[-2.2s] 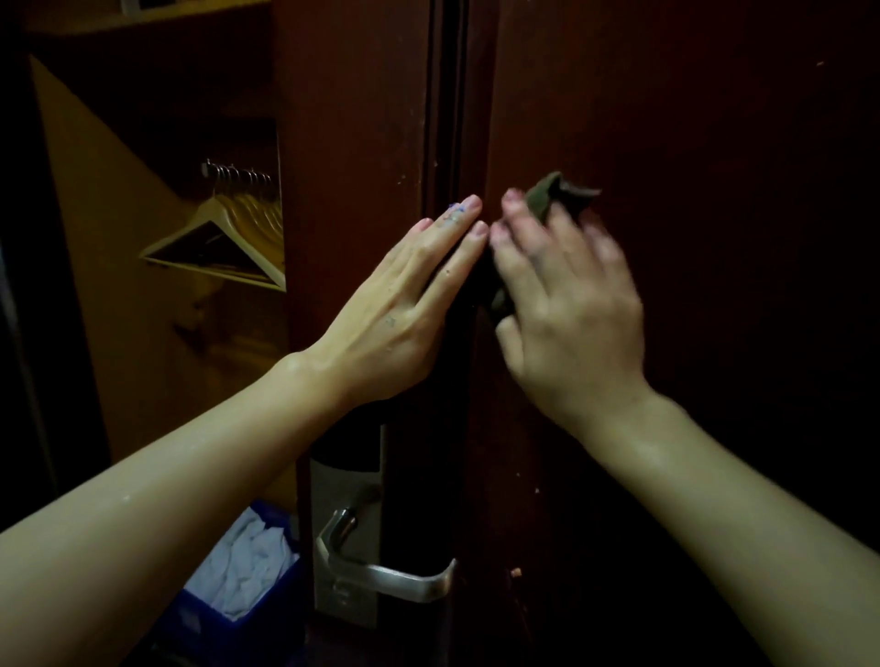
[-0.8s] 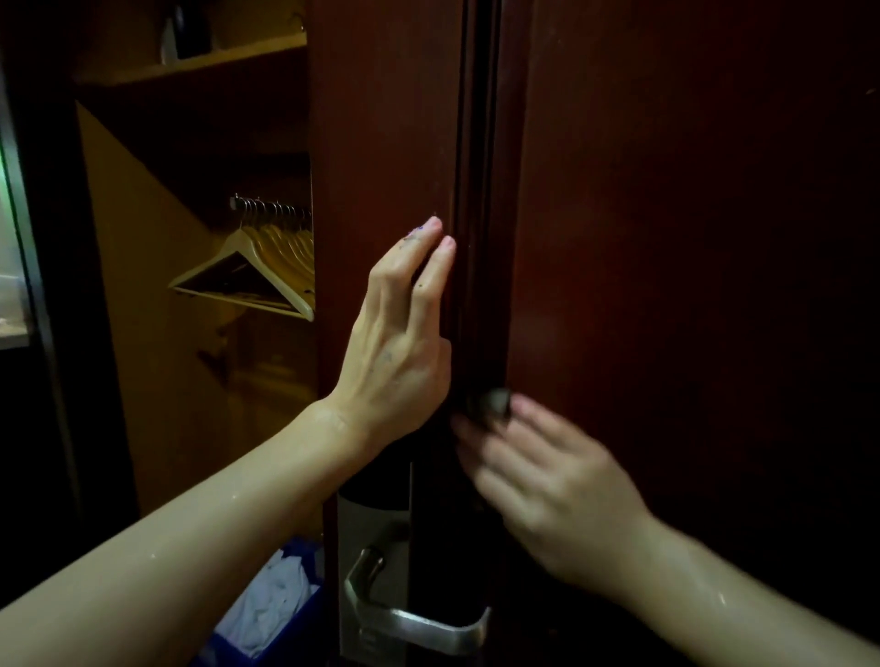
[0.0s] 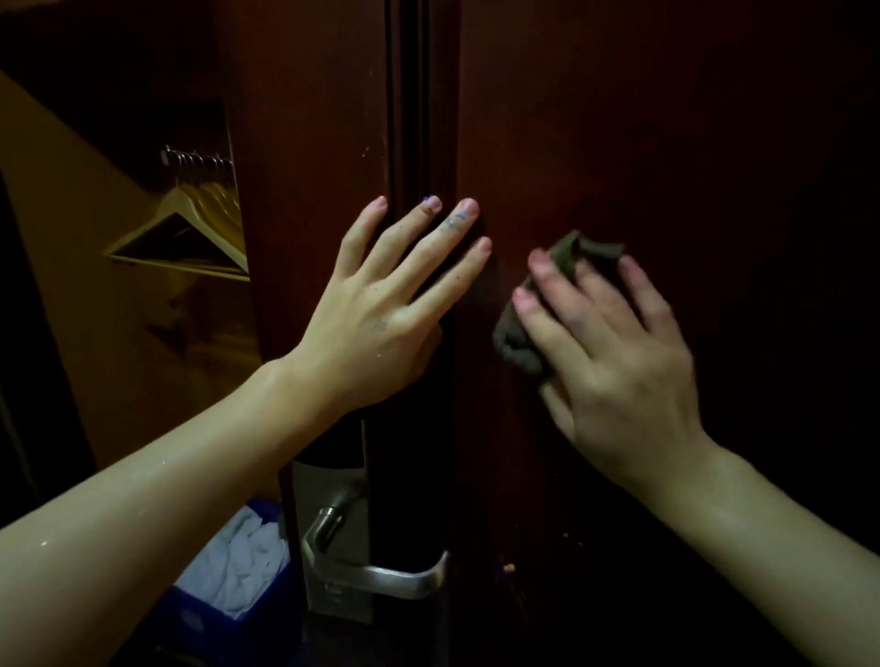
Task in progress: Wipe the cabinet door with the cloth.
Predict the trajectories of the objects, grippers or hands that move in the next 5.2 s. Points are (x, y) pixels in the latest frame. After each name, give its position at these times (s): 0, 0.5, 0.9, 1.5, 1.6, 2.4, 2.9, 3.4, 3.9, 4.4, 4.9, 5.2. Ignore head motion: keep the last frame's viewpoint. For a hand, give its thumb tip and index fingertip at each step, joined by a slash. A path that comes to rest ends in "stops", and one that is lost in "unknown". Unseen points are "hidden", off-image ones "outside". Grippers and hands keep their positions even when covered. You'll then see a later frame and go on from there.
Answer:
dark green cloth: (550, 296) (614, 299) (637, 408) (694, 351) (728, 292) (640, 446) (583, 562) (491, 608) (467, 543) (482, 548) (452, 644) (450, 636)
left hand: (426, 292)/(474, 229) (468, 344)/(498, 274) (513, 382)/(513, 314) (530, 407)/(519, 340) (537, 417)/(525, 353) (561, 506)/(544, 431) (505, 575)/(520, 527) (465, 633)/(455, 567) (430, 601)/(431, 563) outside/(445, 614) (430, 666)/(431, 589) (445, 652)/(433, 582)
right hand: (546, 354)/(531, 293) (607, 356)/(591, 292) (648, 448)/(611, 401) (693, 401)/(669, 337) (723, 346)/(718, 272) (645, 508)/(625, 434) (607, 626)/(582, 542) outside/(486, 600) (457, 582)/(439, 525) (476, 586)/(468, 515) outside/(452, 648) outside/(431, 622)

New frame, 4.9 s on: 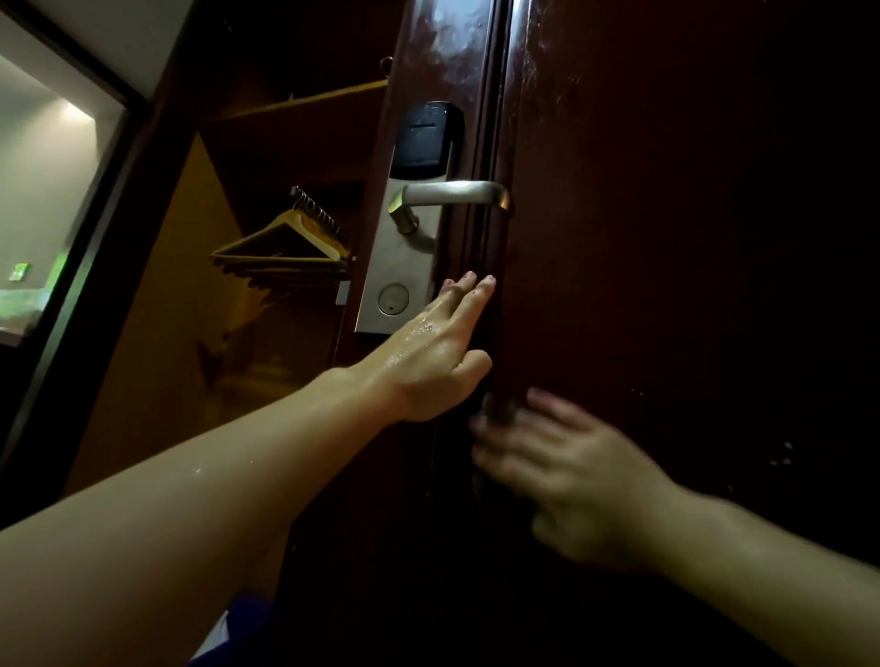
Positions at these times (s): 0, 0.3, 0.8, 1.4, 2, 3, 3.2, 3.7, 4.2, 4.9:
dark green cloth: (495, 424) (497, 386) (617, 353) (482, 464) (555, 452) (846, 318) (693, 302) (794, 262) outside outside
left hand: (481, 353)/(489, 275) (499, 334)/(490, 278) (516, 353)/(489, 300) (431, 396)/(479, 334) (496, 419)/(476, 369) (641, 324)/(629, 279) (618, 341)/(631, 276) (713, 289)/(692, 239) (775, 244)/(748, 185) outside/(862, 145)
right hand: (536, 518)/(492, 454) (477, 469)/(472, 404) (593, 405)/(607, 331) (451, 579)/(452, 489) (551, 544)/(545, 450) (806, 363)/(831, 293) (691, 372)/(682, 304) (776, 317)/(776, 257) outside outside

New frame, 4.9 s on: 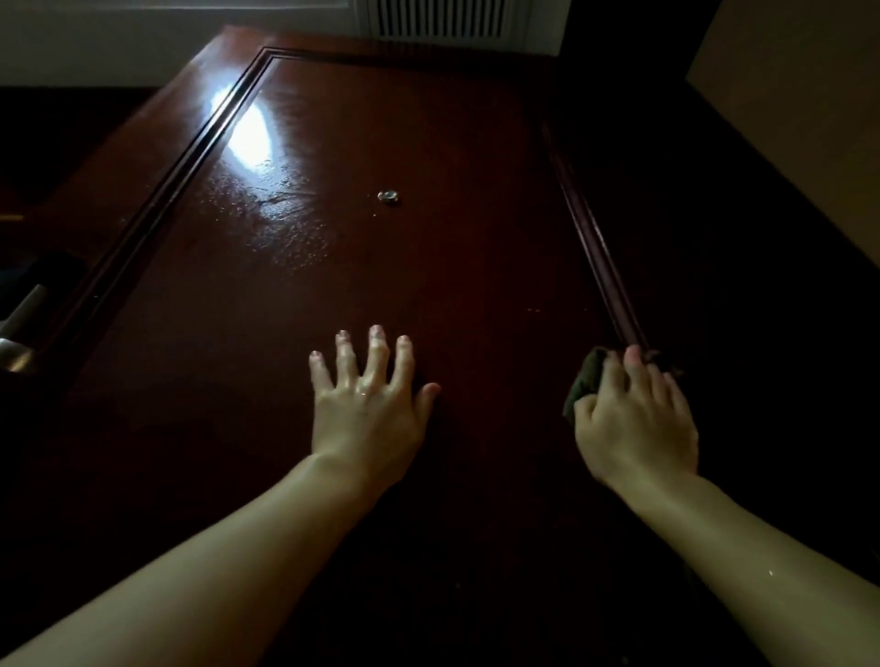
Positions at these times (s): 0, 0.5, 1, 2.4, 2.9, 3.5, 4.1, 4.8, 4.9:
dark green cloth: (598, 378) (517, 314) (633, 419) (564, 418) (576, 459) (671, 528) (677, 636) outside outside
left hand: (433, 382)/(403, 329) (461, 376)/(442, 323) (468, 388)/(441, 333) (421, 456)/(431, 387) (444, 483)/(431, 406) (455, 513)/(445, 426) (474, 596)/(459, 481) outside/(448, 577) outside/(437, 610)
right hand: (591, 388)/(613, 343) (506, 326)/(509, 285) (626, 437)/(620, 378) (552, 450)/(546, 381) (581, 508)/(555, 427) (689, 574)/(639, 484) outside/(651, 570) outside outside

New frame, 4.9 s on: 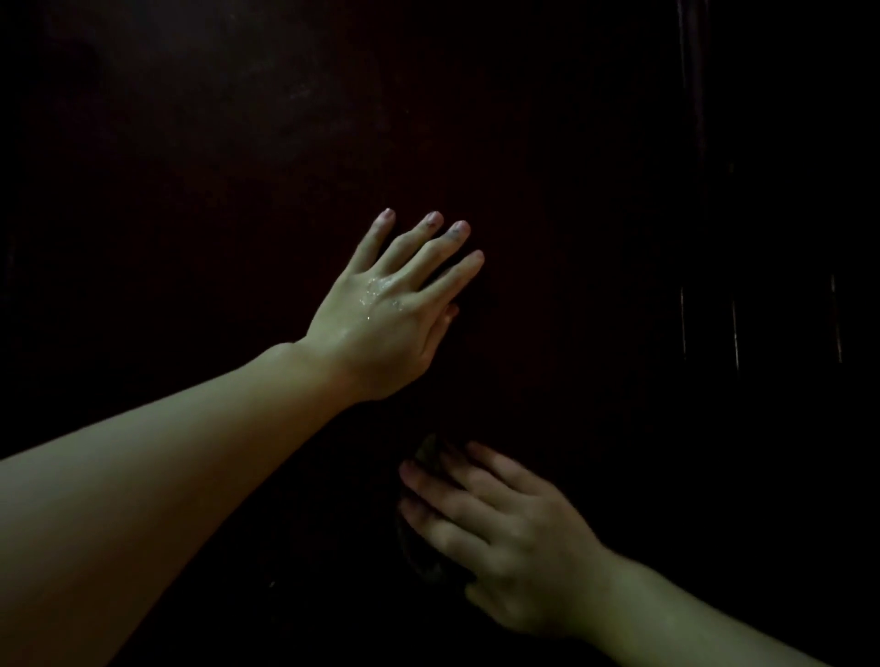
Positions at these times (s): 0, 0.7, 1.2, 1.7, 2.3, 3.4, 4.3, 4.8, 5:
dark green cloth: (429, 509) (425, 302) (266, 448) (165, 446) (67, 516) (6, 609) (303, 333) (323, 422) (338, 418)
left hand: (451, 306)/(471, 253) (236, 329)/(221, 250) (170, 367)/(157, 288) (84, 431)/(90, 347) outside outside (71, 418)/(77, 348) (101, 458)/(89, 387) (105, 477)/(93, 406)
right hand: (454, 562)/(410, 496) (430, 366)/(413, 288) (299, 520)/(257, 449) (191, 520)/(159, 444) (103, 605)/(62, 519) outside (289, 403)/(292, 317) (326, 502)/(306, 410) (326, 499)/(319, 405)

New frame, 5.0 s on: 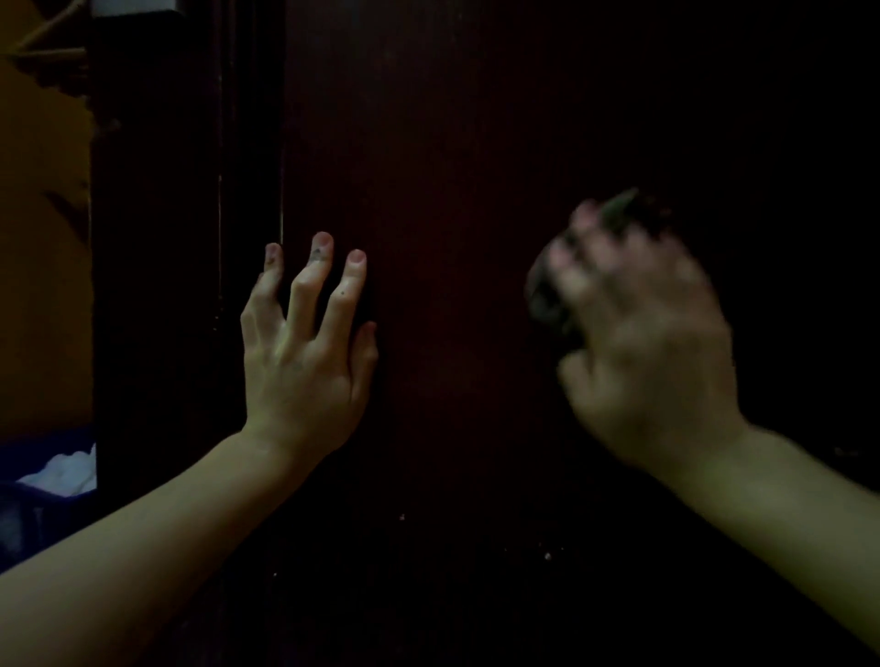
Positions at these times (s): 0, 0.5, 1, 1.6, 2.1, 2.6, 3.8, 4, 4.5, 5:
dark green cloth: (580, 268) (668, 228) (535, 303) (396, 403) (308, 392) (272, 490) (235, 497) (191, 381) (209, 509) outside
left hand: (366, 317)/(350, 254) (366, 333)/(349, 271) (337, 409)/(332, 348) (273, 472)/(302, 422) (211, 593)/(187, 504) (193, 600)/(198, 520) (164, 631)/(169, 549) outside/(164, 584) outside outside
right hand: (567, 352)/(555, 257) (651, 307)/(643, 211) (525, 372)/(519, 282) (391, 478)/(380, 388) (317, 460)/(302, 381) (283, 543)/(264, 483) (250, 567)/(224, 517) (206, 404)/(183, 350) (233, 565)/(206, 505) outside

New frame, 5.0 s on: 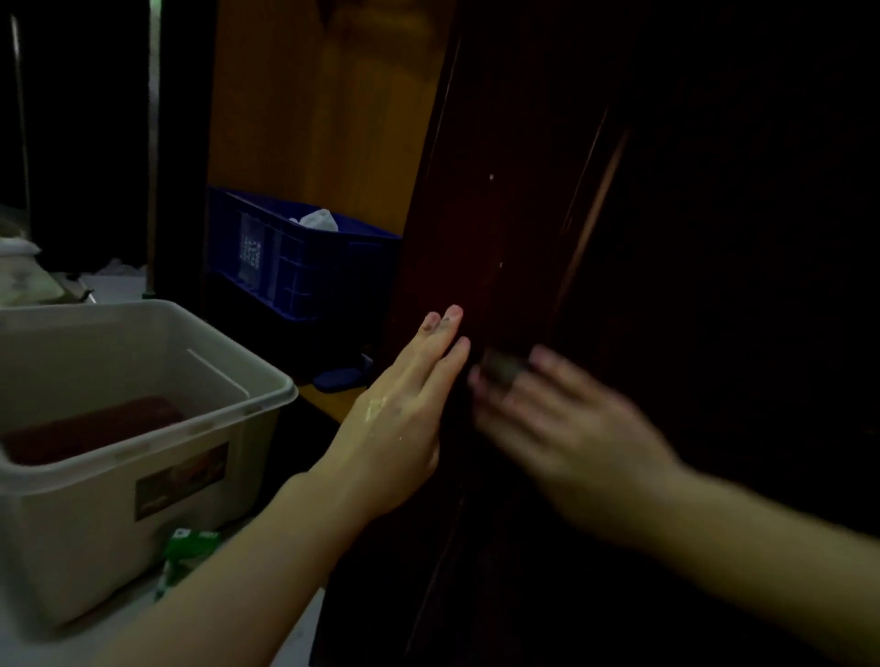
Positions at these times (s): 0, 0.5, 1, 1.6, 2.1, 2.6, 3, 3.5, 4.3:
dark green cloth: (498, 378) (481, 436) (495, 500) (470, 517) (477, 494) (457, 491) (469, 488) (441, 551) (413, 618)
left hand: (426, 409)/(463, 332) (443, 423)/(453, 351) (436, 422)/(454, 351) (417, 468)/(452, 403) (408, 486)/(449, 421) (412, 479)/(447, 419) (411, 489)/(448, 421) (407, 486)/(446, 421) (418, 512)/(456, 451)
right hand: (531, 453)/(489, 394) (516, 521)/(478, 460) (527, 571)/(496, 508) (496, 589)/(463, 528) (486, 557)/(465, 498) (465, 541)/(453, 508) (467, 538)/(455, 505) (450, 604)/(435, 563) outside/(428, 640)

